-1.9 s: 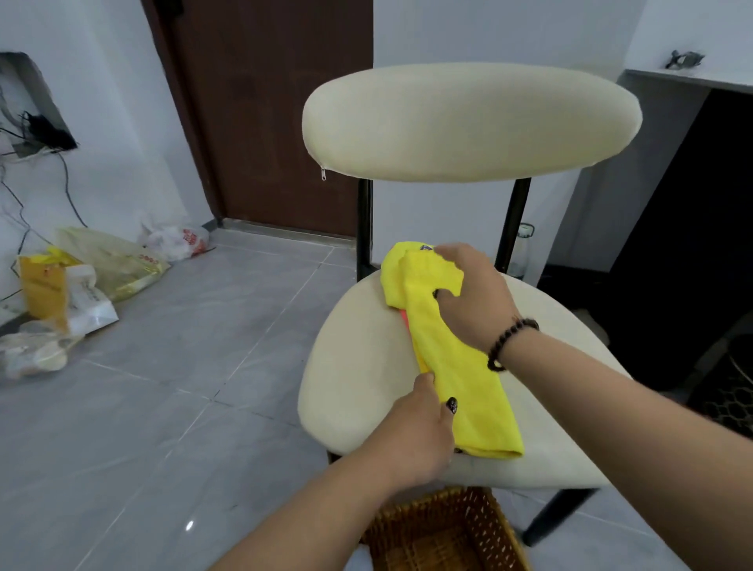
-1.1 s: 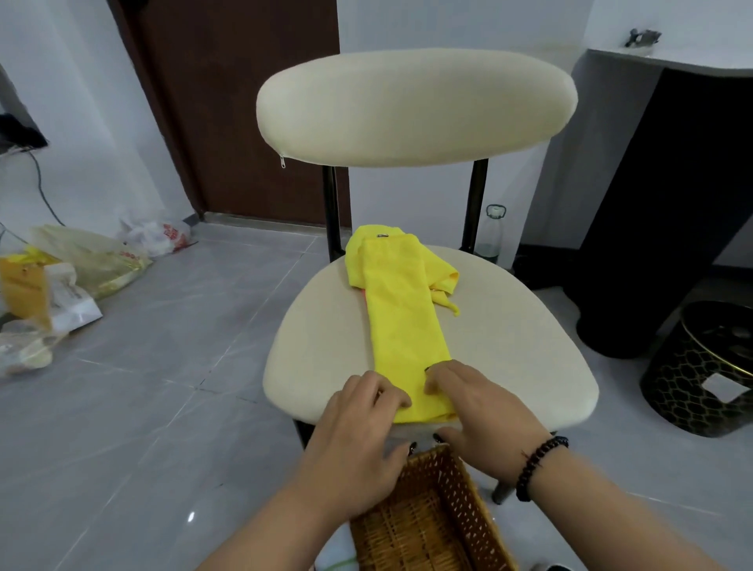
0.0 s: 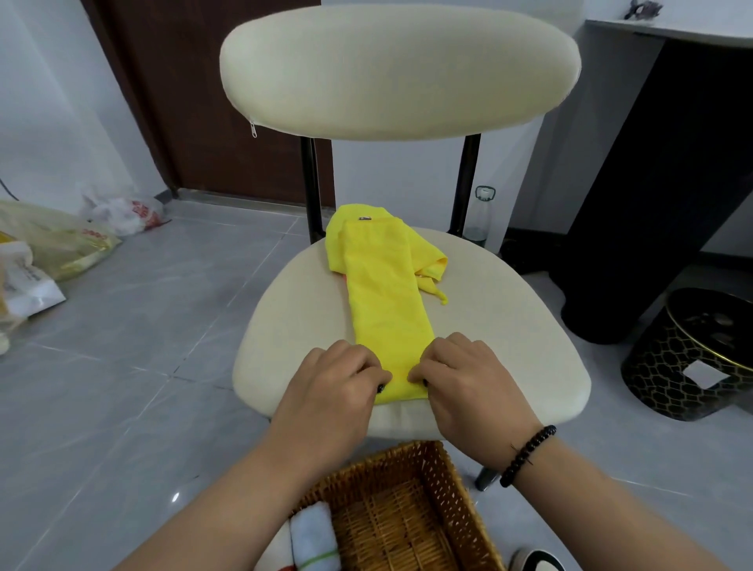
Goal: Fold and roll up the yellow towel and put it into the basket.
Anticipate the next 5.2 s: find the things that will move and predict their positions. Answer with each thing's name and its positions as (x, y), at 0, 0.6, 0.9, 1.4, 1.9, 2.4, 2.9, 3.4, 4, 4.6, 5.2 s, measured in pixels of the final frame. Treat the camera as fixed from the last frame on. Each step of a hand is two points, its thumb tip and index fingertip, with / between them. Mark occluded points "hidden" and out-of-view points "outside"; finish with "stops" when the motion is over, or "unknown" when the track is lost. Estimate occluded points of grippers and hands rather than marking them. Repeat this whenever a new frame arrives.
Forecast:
yellow towel with small label: (386, 308) (385, 317) (388, 330) (386, 328) (386, 334) (385, 337) (379, 334) (380, 331) (382, 341) (378, 353) (386, 366)
left hand: (374, 384)/(386, 384) (376, 383)/(377, 383) (376, 379)/(368, 388) (375, 375)/(369, 365) (367, 418)/(382, 394) (373, 404)/(385, 386) (375, 370)/(373, 366) (364, 372)/(376, 372) (377, 391)/(375, 370) (377, 368)/(363, 371) (377, 411)/(384, 362)
right hand: (437, 375)/(417, 386) (415, 380)/(416, 369) (409, 388)/(425, 385) (430, 398)/(416, 392) (410, 412)/(411, 401) (412, 400)/(406, 391) (396, 366)/(400, 362) (405, 384)/(393, 380) (404, 380)/(395, 345) (401, 418)/(389, 372) (403, 403)/(391, 373)

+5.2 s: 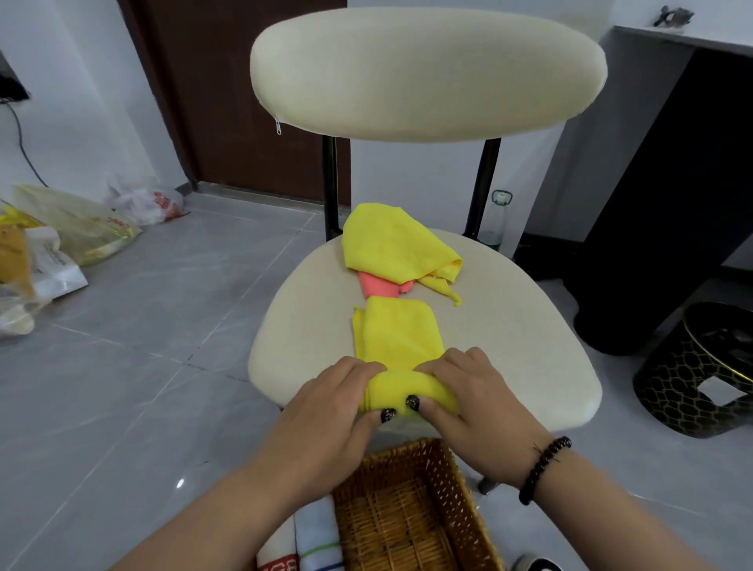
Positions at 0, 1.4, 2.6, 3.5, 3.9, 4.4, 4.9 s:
yellow towel with small label: (399, 363) (387, 368) (378, 378) (365, 529) (386, 509) (365, 517) (349, 525)
left hand: (388, 406)/(396, 359) (385, 361)/(351, 375) (373, 368)/(373, 355) (361, 489)/(353, 489) (324, 510)/(324, 504) (313, 558)/(315, 544) (318, 553)/(320, 545)
right hand: (415, 399)/(402, 369) (394, 404)/(391, 362) (382, 379)/(393, 355) (377, 555)/(368, 551) (387, 519)/(399, 515) (366, 520)/(374, 514) (352, 531)/(349, 526)

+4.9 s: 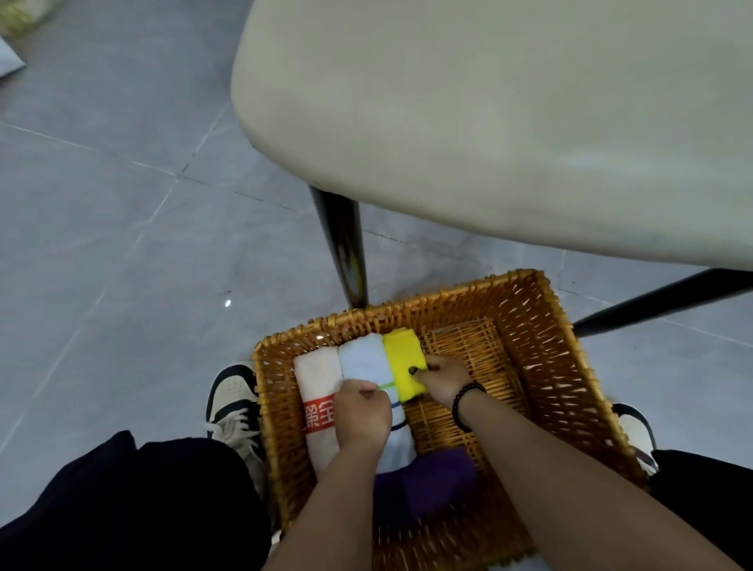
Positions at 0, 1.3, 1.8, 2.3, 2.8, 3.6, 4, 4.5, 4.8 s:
yellow towel with small label: (405, 363) (403, 347) stops
left hand: (375, 393)/(376, 385) (448, 369)/(470, 358) outside outside outside unknown
right hand: (411, 371)/(406, 365) (601, 361)/(559, 363) unknown

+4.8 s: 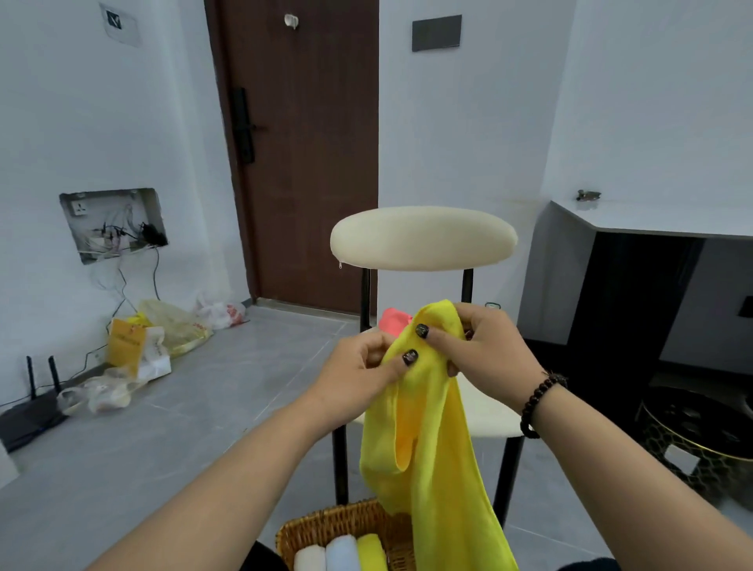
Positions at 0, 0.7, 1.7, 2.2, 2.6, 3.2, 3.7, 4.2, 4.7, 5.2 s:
yellow towel with hanging loop: (431, 438) (382, 462) (422, 434) (427, 231) (414, 381) (409, 385) (413, 385) (413, 390) (414, 359) (414, 339)
left hand: (413, 357)/(411, 357) (380, 349)/(387, 360) (337, 338)/(346, 350) (338, 165)/(344, 173) (341, 400)/(351, 405) (341, 348)/(343, 359) (349, 340)/(346, 356) (364, 348)/(360, 355) (356, 317)/(355, 320) (350, 309)/(340, 307)
right hand: (423, 326)/(421, 331) (434, 339)/(428, 348) (528, 347)/(525, 359) (544, 166)/(539, 170) (511, 411)/(502, 411) (473, 351)/(470, 346) (471, 341)/(471, 343) (462, 348)/(459, 350) (483, 319)/(483, 319) (504, 310)/(506, 301)

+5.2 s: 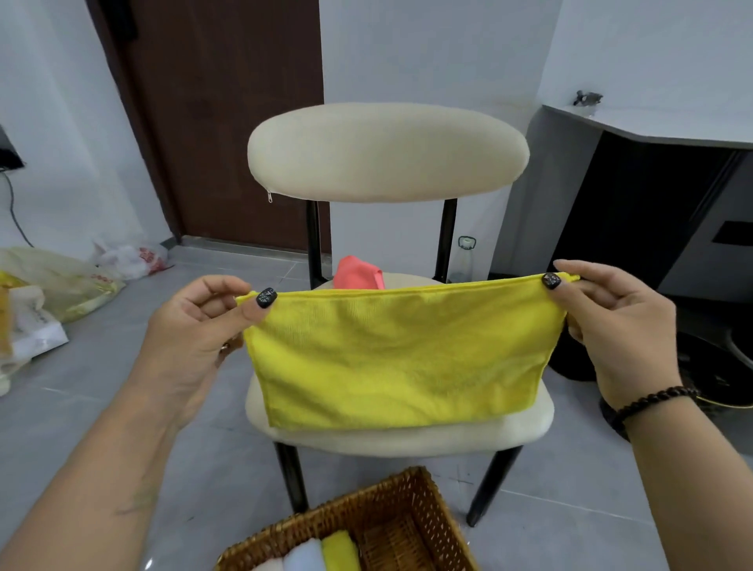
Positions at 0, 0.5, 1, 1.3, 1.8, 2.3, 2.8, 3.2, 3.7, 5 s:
yellow towel with hanging loop: (402, 357) (399, 401) (392, 398) (392, 398) (391, 403) (394, 407) (392, 411) (393, 380) (384, 383) (390, 371)
left hand: (270, 305)/(254, 289) (290, 338)/(266, 336) (362, 397)/(353, 368) (337, 408)/(332, 378) (312, 414)/(264, 400) (291, 443)/(273, 434) (286, 478)/(301, 440) (294, 380)/(296, 385) (292, 363)/(285, 371) (348, 376)/(338, 343)
right hand: (551, 281)/(556, 264) (492, 327)/(490, 312) (390, 383)/(376, 350) (404, 398)/(415, 353) (473, 399)/(499, 373) (500, 449)/(507, 447) (525, 454)/(496, 427) (483, 369)/(487, 376) (472, 348)/(486, 364) (388, 388)/(401, 347)

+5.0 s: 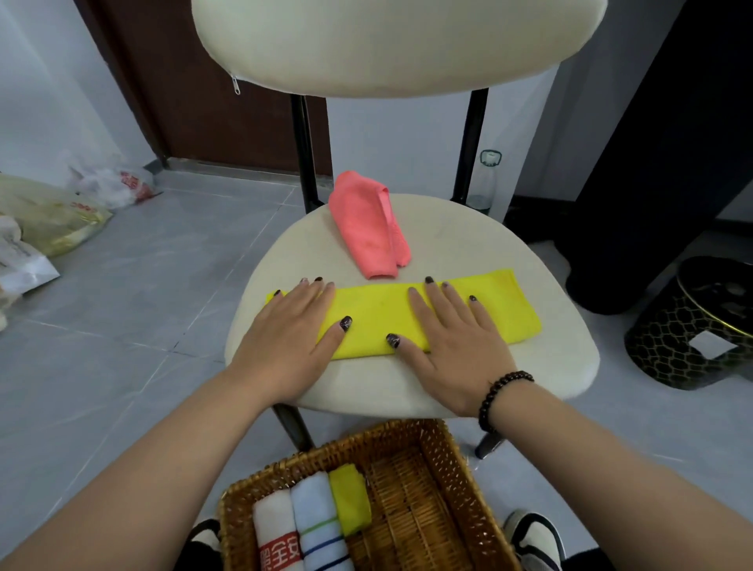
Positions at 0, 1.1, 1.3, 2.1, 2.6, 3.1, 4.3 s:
yellow towel with hanging loop: (398, 316) (400, 288) (375, 292) (377, 301) (379, 297) (373, 297) (370, 309)
left hand: (344, 324)/(333, 281) (361, 331)/(350, 319) (359, 344)/(361, 319) (387, 386)/(380, 351) (377, 394)/(380, 385) (359, 367)/(363, 349) (359, 371)/(364, 367)
right hand: (395, 339)/(411, 285) (441, 180)/(441, 173) (386, 198)/(388, 135) (421, 408)/(398, 350) (431, 422)/(416, 379) (428, 371)/(412, 365) (421, 379)/(409, 371)

